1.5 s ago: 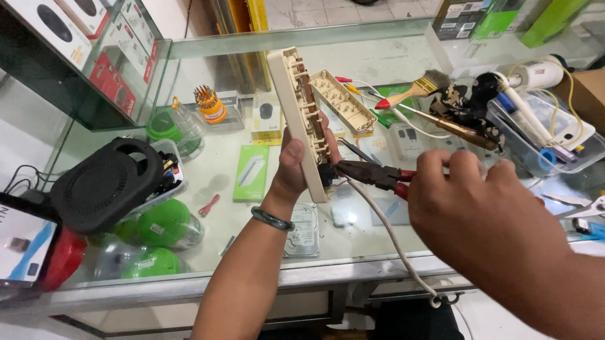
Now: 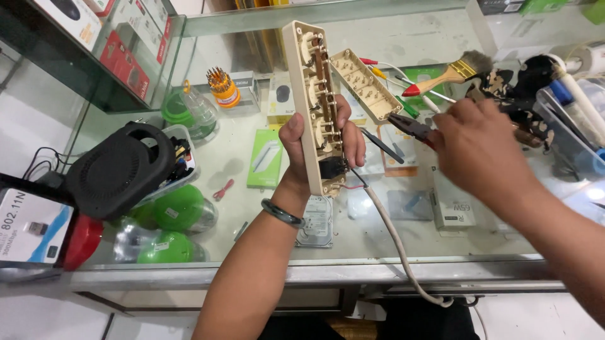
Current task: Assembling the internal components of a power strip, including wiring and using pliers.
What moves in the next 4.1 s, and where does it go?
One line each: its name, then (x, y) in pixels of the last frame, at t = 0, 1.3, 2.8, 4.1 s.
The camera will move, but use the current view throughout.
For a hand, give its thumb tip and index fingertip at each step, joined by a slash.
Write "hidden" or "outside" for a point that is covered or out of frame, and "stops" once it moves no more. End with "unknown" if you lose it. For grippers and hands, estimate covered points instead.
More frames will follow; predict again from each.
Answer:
beige power strip housing: (316, 109) (359, 107) (365, 114) (373, 113)
red-handled pliers: (430, 137) (489, 131) stops
gray-white power cable: (397, 241) (445, 236) (460, 258) (460, 243)
thin copper contact strip: (328, 93) (364, 99) (357, 112) (375, 105)
left hand: (301, 118)/(340, 126) (339, 115)/(364, 85) (342, 122)/(402, 129) (395, 151)/(383, 104)
right hand: (426, 135)/(434, 137) (423, 138)/(415, 156) (430, 181)/(433, 190) (448, 156)/(450, 178)

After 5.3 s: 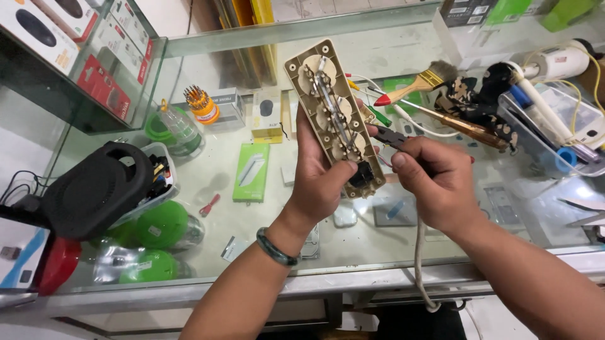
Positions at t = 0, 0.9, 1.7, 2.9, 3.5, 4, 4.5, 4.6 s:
beige power strip housing: (335, 118) (344, 125) (353, 125) (363, 125) (370, 125) stops
gray-white power cable: (419, 244) (418, 231) (435, 237) (434, 239) (438, 240) stops
thin copper contact strip: (337, 111) (351, 116) (364, 116) (376, 120) (384, 123) stops
left hand: (354, 162)/(327, 94) (356, 166)/(332, 98) (354, 163)/(337, 104) (359, 166)/(351, 108) (366, 170)/(360, 109) (368, 174)/(360, 112) (366, 176)/(356, 117) (366, 175)/(356, 116)
right hand: (397, 156)/(403, 175) (397, 141)/(391, 159) (401, 149)/(394, 142) (400, 148)/(388, 144) (403, 146)/(390, 138) stops

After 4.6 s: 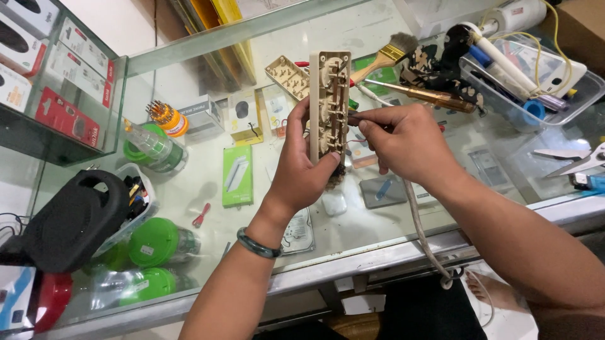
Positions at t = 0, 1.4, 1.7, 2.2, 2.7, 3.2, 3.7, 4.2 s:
left hand: (333, 160)/(314, 102) (339, 163)/(313, 99) (340, 162)/(313, 99) (341, 163)/(314, 99) (343, 164)/(315, 98) (342, 166)/(314, 99) (340, 167)/(309, 98) (339, 159)/(303, 91)
right hand: (368, 125)/(355, 118) (373, 118)/(364, 108) (372, 122)/(361, 115) (374, 121)/(363, 114) (374, 122)/(364, 113) (374, 122)/(364, 112) (373, 123)/(364, 114) (366, 128)/(359, 120)

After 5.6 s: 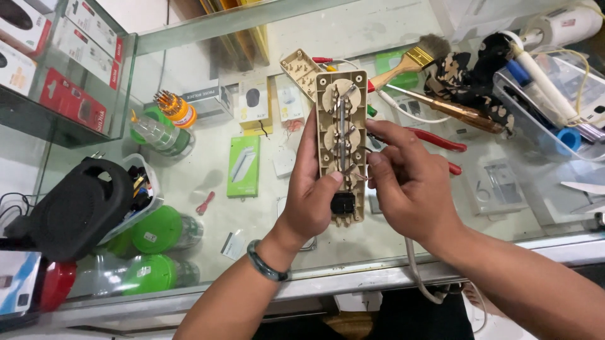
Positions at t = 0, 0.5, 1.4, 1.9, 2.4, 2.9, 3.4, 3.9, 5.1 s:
beige power strip housing: (342, 146) (345, 147) (335, 147) (336, 147) (333, 147) (335, 151) (331, 151) (332, 152) (302, 160)
thin copper contact strip: (349, 137) (352, 137) (343, 146) (344, 147) (343, 148) (343, 150) (340, 146) (345, 146) (338, 137)
left hand: (338, 178)/(319, 106) (339, 188)/(318, 107) (336, 176)/(307, 108) (337, 183)/(308, 108) (335, 183)/(305, 108) (344, 182)/(306, 107) (339, 173)/(307, 98) (327, 155)/(314, 101) (289, 141)/(277, 113)
right hand: (380, 155)/(371, 126) (379, 156)/(377, 149) (368, 162)/(372, 162) (370, 160)/(377, 157) (367, 163)/(381, 157) (363, 167)/(370, 158) (357, 157)/(365, 151) (348, 167)/(358, 162) (349, 166)/(360, 168)

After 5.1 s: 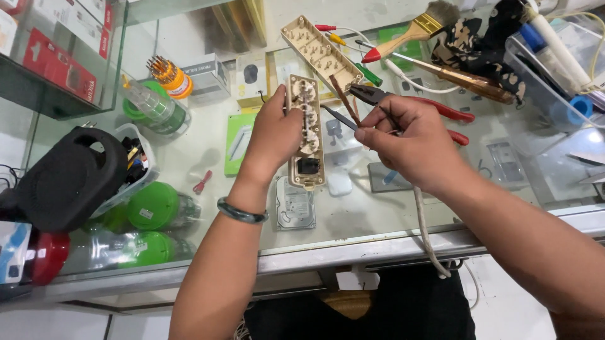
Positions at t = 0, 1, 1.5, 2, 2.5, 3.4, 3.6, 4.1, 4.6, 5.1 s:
thin copper contact strip: (345, 102) (343, 110) (345, 111) (349, 113) (348, 112) (349, 110) (352, 109) (344, 134) (338, 139) (338, 141)
left hand: (293, 110)/(280, 82) (351, 116)/(356, 98) (353, 120)/(359, 101) (351, 121)/(361, 101) (350, 120)/(359, 102) (354, 130)/(361, 89) (357, 146)/(344, 89) (357, 149)/(349, 104) (366, 155)/(369, 149) (364, 158)/(367, 158)
right hand: (356, 133)/(367, 135) (375, 134)/(366, 132) (367, 146)/(361, 146) (360, 149)/(361, 149) (362, 147)/(360, 148) (357, 143)/(363, 145) (361, 139)/(365, 140) (365, 133)/(371, 144) (374, 145)/(378, 155) (370, 146)/(372, 158)

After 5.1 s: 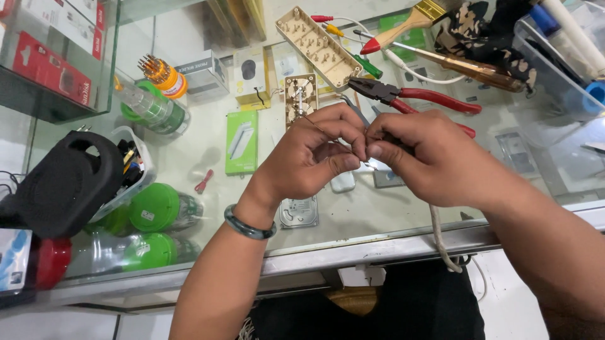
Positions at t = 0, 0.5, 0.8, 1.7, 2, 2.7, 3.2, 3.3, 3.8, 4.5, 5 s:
gray-white power cable: (436, 219) (445, 228) (446, 223) (441, 230) (441, 231) (442, 233) (438, 239) (438, 241) (441, 245) (433, 232) (430, 235)
thin copper contact strip: (335, 140) (345, 139) (340, 151) (334, 144) (336, 142) (340, 143) (344, 146) (343, 144) (345, 152) (332, 165) (331, 154)
left hand: (363, 158)/(365, 157) (369, 148)/(371, 151) (370, 151)/(366, 151) (369, 154)/(369, 154) (370, 152)/(370, 153) (373, 159)/(373, 160) (377, 156)/(375, 159) (379, 156)/(378, 159) (381, 160)/(374, 162) (380, 164)/(374, 161) (376, 157)/(366, 156)
right hand: (369, 144)/(371, 156) (382, 139)/(383, 147) (389, 132)/(387, 140) (393, 159)/(411, 166) (394, 161)/(413, 167) (385, 160)/(419, 166) (388, 158)/(419, 176) (392, 163)/(423, 181) (394, 173)/(429, 179) (395, 159)/(421, 159) (393, 158)/(425, 167)

